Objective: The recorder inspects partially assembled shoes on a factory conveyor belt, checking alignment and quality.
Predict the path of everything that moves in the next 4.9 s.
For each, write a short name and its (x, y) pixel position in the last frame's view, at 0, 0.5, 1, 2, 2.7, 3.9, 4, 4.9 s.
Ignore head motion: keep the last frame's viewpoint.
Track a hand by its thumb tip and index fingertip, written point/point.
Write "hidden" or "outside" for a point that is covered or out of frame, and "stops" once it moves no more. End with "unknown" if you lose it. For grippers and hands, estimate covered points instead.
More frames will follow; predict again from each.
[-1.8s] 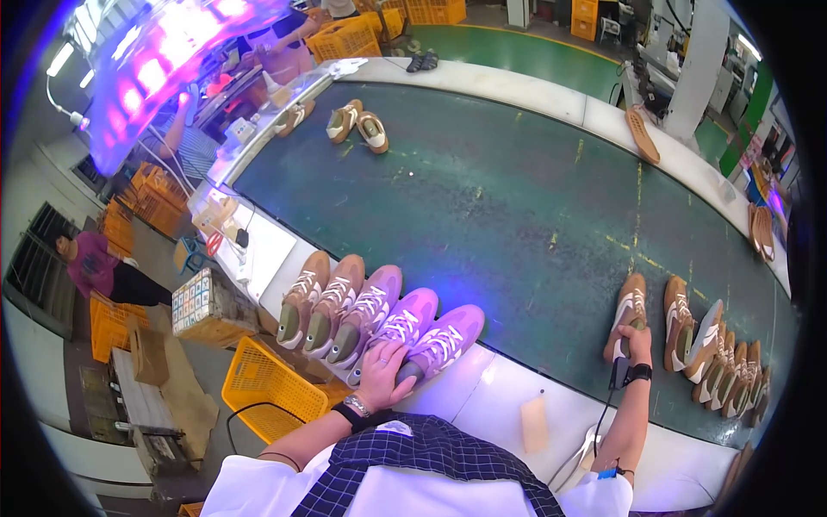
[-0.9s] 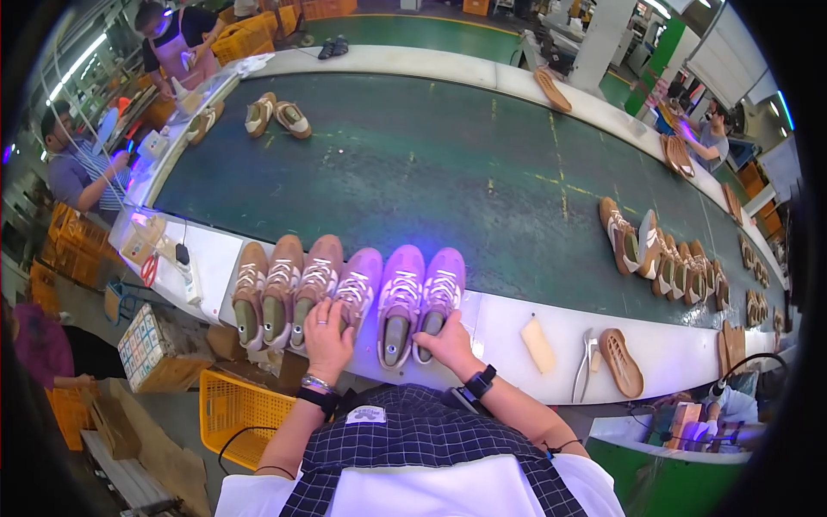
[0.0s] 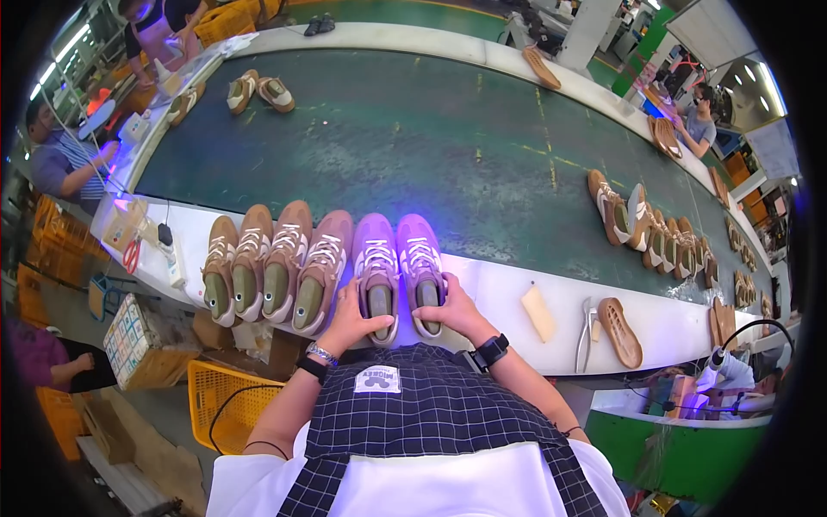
brown sneaker with white stripes: (421, 271) (431, 252) (424, 238) (405, 241) (389, 238) (246, 137) stops
right hand: (416, 313)/(442, 276) (465, 290)/(443, 259) (462, 284)/(440, 247) (447, 293)/(421, 254) (420, 311)/(395, 262) (465, 288)/(461, 287) (465, 288)/(462, 287) (483, 288)/(480, 286)

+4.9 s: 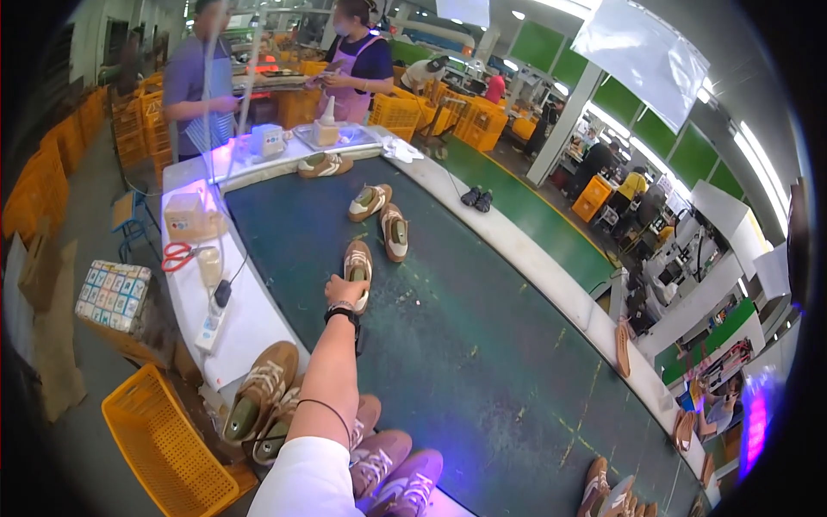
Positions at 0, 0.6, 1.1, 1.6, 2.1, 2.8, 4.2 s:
brown sneaker with white stripes: (357, 271) (357, 265) (411, 301) (419, 257) stops
brown sneaker with white stripes: (594, 487) (594, 487) (594, 487) (594, 487) (594, 487) (594, 487) (498, 501)
left hand: (366, 285)/(335, 278) (362, 283)/(344, 271) (422, 305)/(412, 300) (454, 260)/(429, 252) (503, 272)/(480, 270) (410, 486)/(424, 465) (382, 508)/(392, 478)
right hand: outside outside outside outside outside (465, 505)/(459, 504) outside/(494, 513)

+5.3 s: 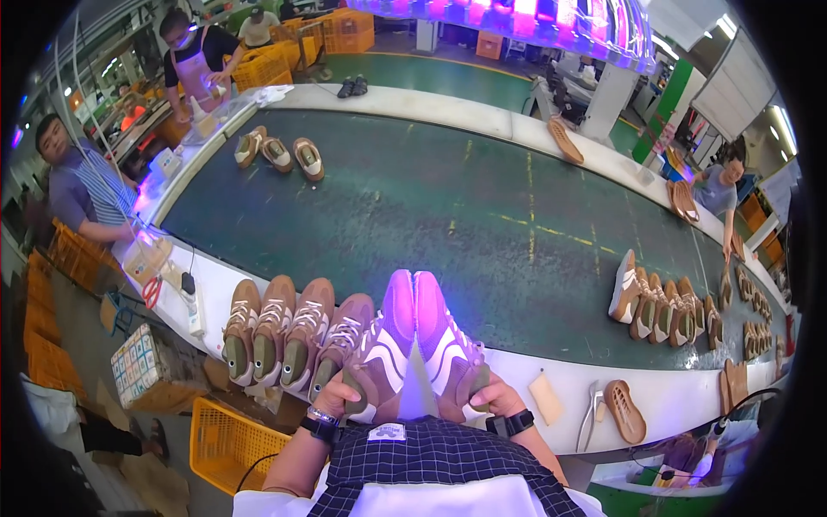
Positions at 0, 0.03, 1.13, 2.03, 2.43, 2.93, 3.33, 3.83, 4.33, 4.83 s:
brown sneaker with white stripes: (384, 349) (383, 349) (410, 355) (371, 322) (370, 320) (371, 322) (373, 323) (375, 325) (419, 371) (419, 371)
brown sneaker with white stripes: (341, 344) (341, 344) (341, 344) (341, 344) (341, 344) (341, 344) (341, 344) (341, 344) (341, 344) (363, 359)
brown sneaker with white stripes: (448, 346) (451, 346) (475, 363) (501, 334) (501, 334) (500, 335) (502, 337) (504, 338) (485, 369) (479, 373)
left hand: (354, 395)/(371, 369) (355, 394)/(372, 367) (388, 365)/(406, 342) (355, 325)/(363, 311) (359, 322)/(368, 309) (361, 324)/(370, 311) (363, 324)/(368, 311) (364, 325)/(368, 311) (384, 361)/(385, 354) (367, 377)/(350, 353)
right hand: (473, 399)/(455, 361) (476, 399)/(456, 360) (492, 393)/(468, 352) (513, 339)/(508, 321) (511, 341)/(508, 321) (510, 342)/(508, 323) (510, 342)/(506, 324) (508, 343)/(507, 325) (509, 369)/(482, 365) unknown

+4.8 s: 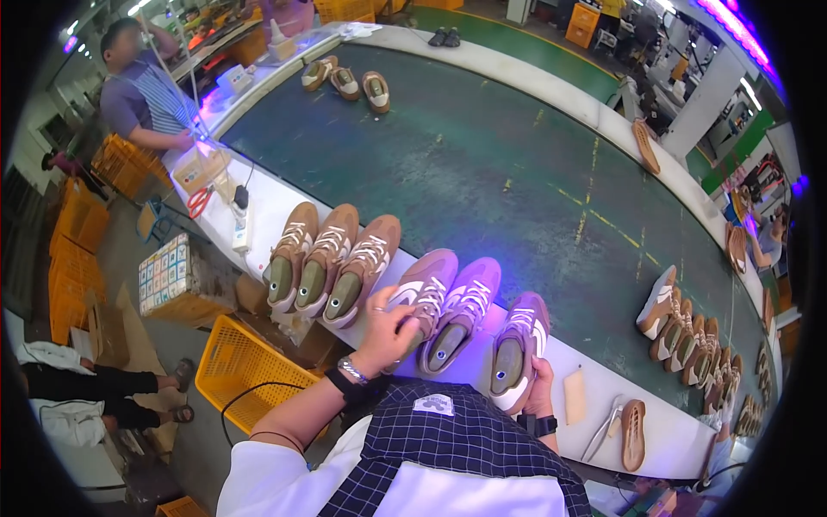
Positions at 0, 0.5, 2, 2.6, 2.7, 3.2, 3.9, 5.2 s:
brown sneaker with white stripes: (416, 305) (426, 317) (453, 271) (453, 274) (453, 279) (448, 278) (404, 168) (395, 161)
brown sneaker with white stripes: (523, 346) (518, 349) (573, 319) (569, 320) (570, 325) (570, 325) (536, 302) (504, 264)
left hand: (414, 324)/(403, 296) (409, 307)/(406, 305) (428, 266)/(434, 253) (432, 271)/(436, 258) (433, 275)/(436, 261) (430, 275)/(435, 259) (399, 254)/(393, 241) (476, 313)/(460, 269)

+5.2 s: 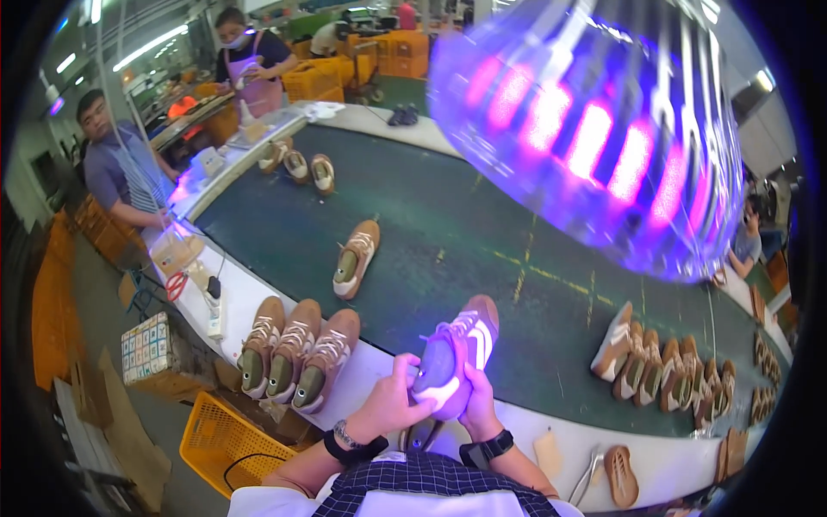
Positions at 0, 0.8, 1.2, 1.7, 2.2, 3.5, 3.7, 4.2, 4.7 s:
brown sneaker with white stripes: (419, 430) (419, 430) (419, 430) (446, 399) (378, 377) (367, 378) stops
brown sneaker with white stripes: (456, 354) (389, 187) (369, 194) stops
brown sneaker with white stripes: (614, 341) (614, 341) (614, 341) (621, 341) (583, 349) (430, 377) (432, 384) (423, 407) (426, 400)
brown sneaker with white stripes: (632, 362) (632, 362) (632, 362) (632, 362) (632, 362) (610, 358) (563, 361) (468, 400) (485, 383)
left hand: (432, 402)/(414, 363) (349, 407)/(339, 392) (397, 398)/(393, 376) (416, 431)/(410, 394) (366, 402)/(353, 376) (400, 422)/(380, 385) (385, 415)/(385, 385) (369, 433)/(383, 403) (376, 416)/(378, 360)
right hand: (468, 363)/(452, 351) (433, 295)/(428, 299) (557, 362)/(560, 363) (578, 354)/(611, 358) (583, 369)/(593, 368) (600, 370)/(613, 365) (563, 380)/(566, 369) (481, 437)/(475, 394) (511, 425)/(499, 374)

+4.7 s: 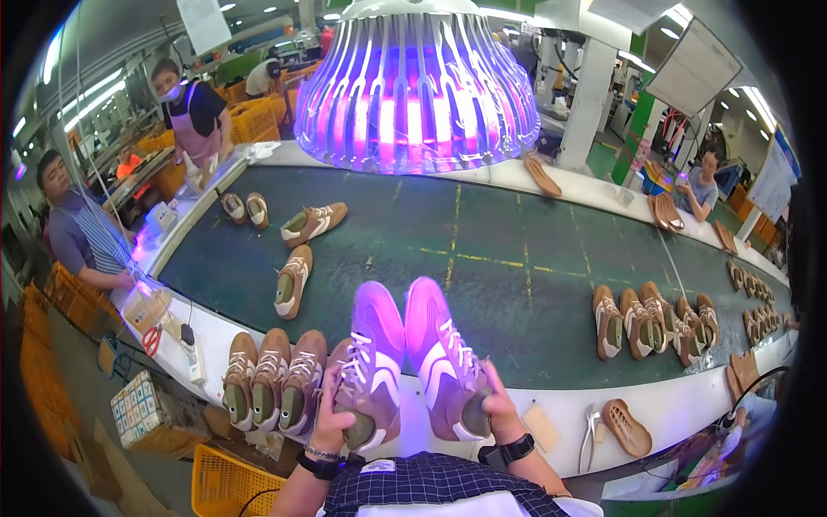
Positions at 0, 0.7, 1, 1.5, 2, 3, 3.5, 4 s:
brown sneaker with white stripes: (372, 364) (389, 365) (383, 355) (365, 354) (373, 355) (374, 358) (384, 357) (388, 353)
brown sneaker with white stripes: (443, 359) (446, 364) (455, 350) (489, 358) (490, 360) (498, 362) stops
left hand: (354, 415)/(347, 366) (370, 377)/(388, 360) (364, 358)/(387, 347) (352, 360)/(361, 347) (361, 362)/(368, 350) (365, 365)/(367, 350) (369, 363)/(374, 351) (369, 359)/(377, 346)
right hand: (486, 400)/(466, 359) (470, 370)/(442, 365) (481, 357)/(455, 349) (493, 362)/(491, 346) (491, 365)/(489, 350) (493, 367)/(490, 353) (498, 362)/(493, 349) (502, 361)/(494, 351)

